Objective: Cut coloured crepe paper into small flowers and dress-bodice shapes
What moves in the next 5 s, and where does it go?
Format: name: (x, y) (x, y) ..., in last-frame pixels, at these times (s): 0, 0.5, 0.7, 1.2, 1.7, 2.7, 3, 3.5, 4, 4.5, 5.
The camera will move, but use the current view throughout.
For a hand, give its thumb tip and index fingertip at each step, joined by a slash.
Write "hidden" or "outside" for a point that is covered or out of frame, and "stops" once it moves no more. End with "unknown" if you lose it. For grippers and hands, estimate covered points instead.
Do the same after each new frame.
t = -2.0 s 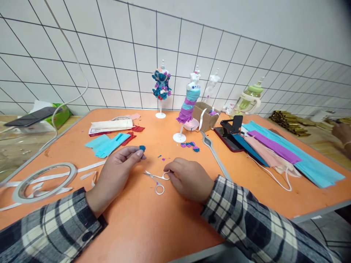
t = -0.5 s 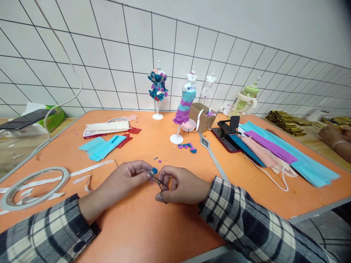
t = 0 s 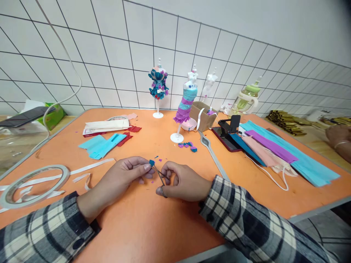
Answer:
small metal scissors: (161, 178) (164, 181) (164, 180) (164, 181) (165, 179) (164, 179) (164, 179) (164, 179) (165, 180) (166, 179) (169, 168)
folded teal and purple crepe paper piece: (151, 164) (154, 169) (154, 168) (154, 170) stops
small teal crepe paper scrap: hidden hidden hidden hidden hidden hidden hidden hidden (155, 169) (156, 169) (159, 157)
left hand: (152, 166)/(152, 169) (155, 171)/(154, 174) (155, 171)/(153, 174) (155, 173)/(154, 174) (155, 173)/(154, 175) (155, 174)/(154, 176) (155, 175)/(154, 178) (156, 177)/(153, 179) (155, 177)/(152, 177) (156, 177)/(152, 179) (155, 172)/(156, 176)
right hand: (156, 195)/(165, 180) (157, 196)/(164, 185) (160, 195)/(164, 185) (158, 197)/(165, 186) (158, 196)/(165, 186) (158, 195)/(166, 186) (158, 196)/(167, 187) (158, 196)/(165, 187) (160, 197)/(167, 190) (163, 195)/(166, 191) (166, 181)/(168, 171)

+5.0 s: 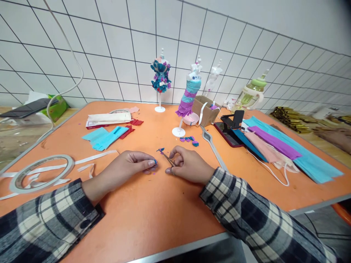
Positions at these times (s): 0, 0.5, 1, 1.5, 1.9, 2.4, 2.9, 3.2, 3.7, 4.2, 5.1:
small metal scissors: (170, 161) (176, 157) (173, 160) (173, 158) stops
folded teal and purple crepe paper piece: (155, 163) (155, 162) (158, 170) (160, 162) (158, 162) (160, 165) (161, 171) (161, 167) (160, 165) (160, 168) (159, 164)
small teal crepe paper scrap: (161, 150) (169, 156) (169, 156) (169, 156) (169, 156) (169, 156) (169, 156) hidden hidden hidden hidden
left hand: (156, 164)/(157, 168) (156, 161)/(157, 167) (159, 170)/(159, 175) (154, 161)/(160, 154) (161, 165)/(161, 167) (161, 168)/(162, 171) (162, 173)/(164, 176) (162, 170)/(164, 169) (159, 164)/(159, 165) (159, 166)/(159, 167) (157, 163)/(156, 166)
right hand: (166, 173)/(169, 163) (175, 168)/(178, 156) (160, 171)/(159, 169) (166, 165)/(165, 166) (162, 164)/(162, 164) (167, 158)/(167, 161) (164, 169)/(163, 169) (166, 165)/(164, 167) (164, 165)/(164, 166) (164, 165)/(163, 166) (160, 168)/(161, 170)

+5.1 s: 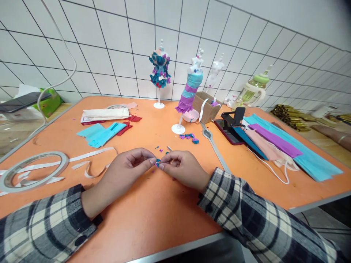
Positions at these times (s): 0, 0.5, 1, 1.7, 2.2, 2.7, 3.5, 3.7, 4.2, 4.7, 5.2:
folded teal and purple crepe paper piece: (157, 162) (158, 164) (161, 163) (159, 163) (160, 166) (160, 166) (160, 170) (161, 167) (162, 166) (163, 167) (164, 173)
left hand: (156, 160)/(155, 164) (156, 162)/(154, 166) (160, 165)/(160, 168) (161, 168)/(160, 170) (162, 170)/(162, 173) (160, 166)/(159, 166) (160, 166)/(158, 169) (159, 165)/(158, 169) (160, 168)/(158, 170) (159, 169)/(158, 172) (162, 173)/(159, 177)
right hand: (159, 166)/(160, 167) (161, 165)/(160, 165) (162, 165)/(165, 166) (162, 165)/(161, 164) (164, 166)/(161, 166) (162, 168)/(163, 168) (163, 170)/(164, 168) (163, 166)/(165, 166) (163, 166)/(162, 162) (159, 172)/(158, 152) (164, 178)/(157, 152)

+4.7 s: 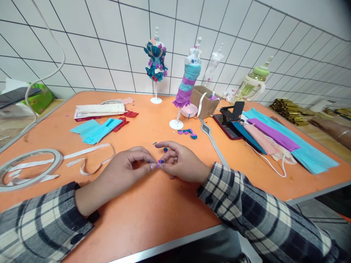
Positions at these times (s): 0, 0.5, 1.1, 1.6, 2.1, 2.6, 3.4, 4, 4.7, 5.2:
folded teal and purple crepe paper piece: (161, 163) (162, 168) (158, 170) (157, 169) (154, 168) (155, 168) (156, 167) (156, 166) (158, 155) (155, 157)
left hand: (157, 165)/(156, 168) (159, 169)/(156, 173) (157, 166)/(156, 170) (154, 166)/(153, 169) (151, 165)/(151, 166) (151, 167)/(152, 168) (152, 165)/(153, 167) (150, 164)/(151, 166) (151, 155)/(154, 151) (154, 156)/(152, 156)
right hand: (157, 168)/(155, 148) (162, 174)/(154, 148) (156, 172)/(153, 155) (161, 167)/(160, 167) (158, 167)/(156, 166) (160, 166)/(157, 168) (160, 165)/(157, 165) (159, 163)/(159, 167) (156, 158)/(157, 160) (154, 156)/(155, 153)

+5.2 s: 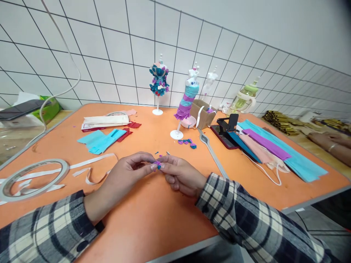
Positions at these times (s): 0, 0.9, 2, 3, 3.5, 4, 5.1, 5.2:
left hand: (158, 165)/(157, 165) (161, 170)/(154, 158) (159, 170)/(158, 172) (160, 169)/(158, 171) (160, 172)/(159, 173) (163, 171)/(161, 161) (162, 174)/(160, 177) (161, 172)/(159, 176)
right hand: (159, 165)/(159, 162) (159, 172)/(162, 171) (161, 167)/(164, 169) (160, 167)/(163, 169) (163, 170)/(163, 169) (164, 163)/(166, 164) (161, 171)/(163, 169) (160, 169)/(161, 167)

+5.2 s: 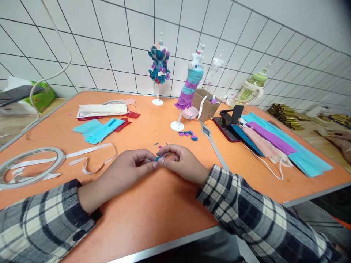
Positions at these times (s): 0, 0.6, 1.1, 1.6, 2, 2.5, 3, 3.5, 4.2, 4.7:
small metal scissors: (171, 149) (172, 152) (172, 151) (171, 150) (173, 150) (177, 153) (175, 144) (158, 158) (156, 165) (159, 165)
folded teal and purple crepe paper piece: (158, 159) (159, 158) (158, 156) (157, 155) (149, 148) (145, 146) (143, 141) (146, 145) (149, 149) (150, 151)
left hand: (159, 164)/(158, 167) (160, 159)/(163, 166) (158, 160)/(159, 159) (159, 159)/(160, 155) (150, 149)/(150, 149) (148, 144)/(141, 138) (143, 141)/(140, 139) (147, 144)/(142, 137) (152, 148)/(143, 138) (154, 150)/(144, 138)
right hand: (159, 161)/(160, 158) (164, 156)/(162, 157) (165, 156)/(164, 155) (161, 157)/(160, 157) (169, 152)/(165, 149) (179, 159)/(181, 158) (180, 150)/(177, 147) (153, 177)/(158, 165) (152, 183)/(159, 173) (154, 181)/(160, 173)

